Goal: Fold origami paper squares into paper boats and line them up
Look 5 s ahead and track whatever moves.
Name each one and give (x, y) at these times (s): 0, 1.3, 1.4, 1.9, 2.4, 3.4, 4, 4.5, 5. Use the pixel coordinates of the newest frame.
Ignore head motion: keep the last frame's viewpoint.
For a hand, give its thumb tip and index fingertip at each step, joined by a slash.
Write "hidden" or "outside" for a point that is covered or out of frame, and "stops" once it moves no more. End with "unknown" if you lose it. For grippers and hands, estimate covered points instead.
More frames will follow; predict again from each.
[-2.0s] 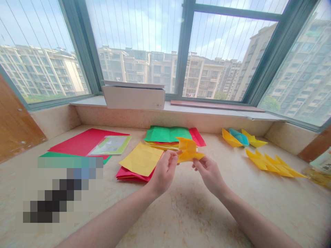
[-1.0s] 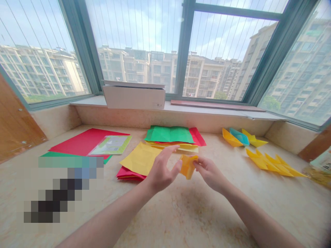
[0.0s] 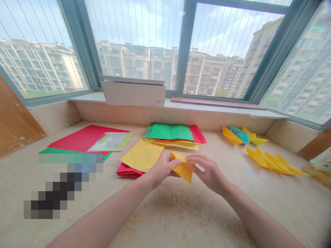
left hand: (185, 160)/(185, 163) (190, 169)/(189, 163) (190, 169)/(189, 163) (190, 169)/(189, 163) (188, 169)/(189, 162) (183, 157)/(182, 158) (191, 167)/(187, 160) (191, 163)/(188, 159) unknown
right hand: (190, 166)/(185, 162) (196, 160)/(189, 152) (196, 161)/(188, 153) (197, 161)/(189, 156) (197, 161)/(195, 163) (187, 170)/(186, 148) (189, 160)/(182, 161) (190, 159)/(187, 164) (191, 158)/(184, 161)

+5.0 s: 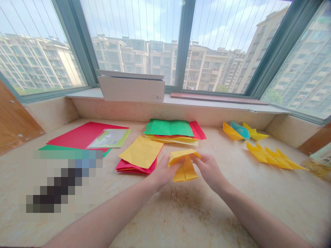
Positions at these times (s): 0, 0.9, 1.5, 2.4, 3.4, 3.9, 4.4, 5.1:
right hand: (190, 154)/(183, 157) (194, 150)/(190, 158) (191, 153)/(186, 158) (193, 153)/(190, 149) (198, 157)/(194, 157) (196, 150)/(188, 145) (193, 152)/(187, 155) (194, 151)/(190, 153)

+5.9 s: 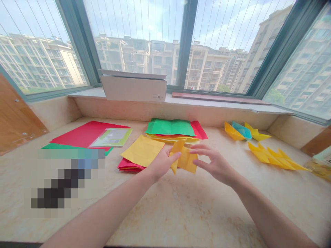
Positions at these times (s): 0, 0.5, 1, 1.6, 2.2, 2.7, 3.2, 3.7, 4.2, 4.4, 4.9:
yellow folded origami paper: (184, 158) (181, 154) (183, 155) (189, 166) (187, 162) (184, 163) (179, 154) (181, 151) (181, 152) (181, 152) (184, 153)
left hand: (184, 153)/(185, 150) (181, 150)/(183, 146) (183, 153)/(184, 149) (190, 168)/(190, 166) (192, 161)/(191, 161) (194, 165)/(195, 162) (180, 149)/(177, 156) (178, 147)/(176, 151) (178, 148)/(177, 151) (178, 149)/(177, 152) (186, 153)/(184, 150)
right hand: (194, 161)/(189, 154) (196, 162)/(189, 154) (196, 159)/(192, 160) (196, 152)/(195, 155) (202, 147)/(193, 145) (194, 152)/(186, 156) (188, 165)/(190, 147) (191, 159)/(189, 150) (192, 157)/(191, 149) (190, 159)/(190, 154) (192, 156)/(191, 155)

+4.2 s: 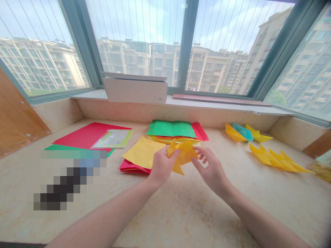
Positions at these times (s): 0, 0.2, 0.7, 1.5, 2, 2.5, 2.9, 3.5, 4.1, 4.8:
yellow folded origami paper: (183, 153) (182, 153) (185, 154) (184, 152) (189, 162) (188, 168) (189, 166) (191, 177) (192, 178) (190, 173)
left hand: (179, 149)/(178, 152) (180, 150)/(178, 154) (187, 154)/(185, 151) (187, 154)/(186, 150) (189, 162)/(189, 160) (194, 169)/(197, 164) (188, 171)/(192, 166) (187, 181)/(192, 180) (191, 176)/(193, 179) (193, 163)/(187, 174)
right hand: (193, 158)/(192, 150) (191, 160)/(192, 155) (194, 158)/(192, 156) (193, 164)/(185, 164) (202, 154)/(198, 143) (195, 161)/(188, 150) (197, 163)/(191, 156) (194, 166)/(193, 170) (193, 163)/(191, 160) (192, 158)/(185, 153)

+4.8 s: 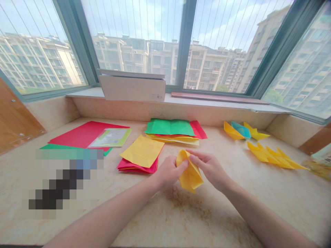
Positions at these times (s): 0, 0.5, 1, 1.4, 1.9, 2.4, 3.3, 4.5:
yellow folded origami paper: (189, 172) (185, 172) (185, 174) (185, 175) (186, 178) (190, 178) (184, 167) (187, 158)
left hand: (191, 162)/(186, 173) (187, 156)/(188, 156) (187, 155)/(188, 158) (187, 156)/(189, 158) (190, 159)/(190, 164) (193, 165)/(190, 169) (184, 154)/(180, 160) (186, 153)/(188, 153)
right hand: (190, 157)/(184, 151) (189, 158)/(182, 154) (190, 159)/(183, 155) (190, 161)/(182, 152) (191, 158)/(185, 158) (190, 158)/(187, 160) (187, 161)/(187, 149) (195, 156)/(192, 146)

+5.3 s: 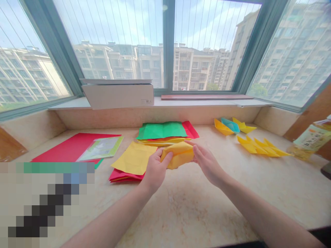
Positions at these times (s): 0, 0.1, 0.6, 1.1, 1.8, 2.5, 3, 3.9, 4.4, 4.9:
yellow folded origami paper: (178, 155) (180, 158) (183, 166) (187, 171) (184, 179) stops
left hand: (174, 153)/(175, 150) (176, 155)/(176, 152) (181, 159)/(182, 170) (187, 166)/(187, 176) (183, 161)/(186, 165) stops
right hand: (193, 146)/(183, 142) (190, 148)/(182, 145) (185, 154)/(182, 149) (187, 153)/(186, 151) (182, 159)/(182, 158) (184, 160)/(184, 161) (184, 159)/(185, 162) (184, 158)/(183, 159) (184, 158)/(183, 160) (188, 155)/(184, 160)

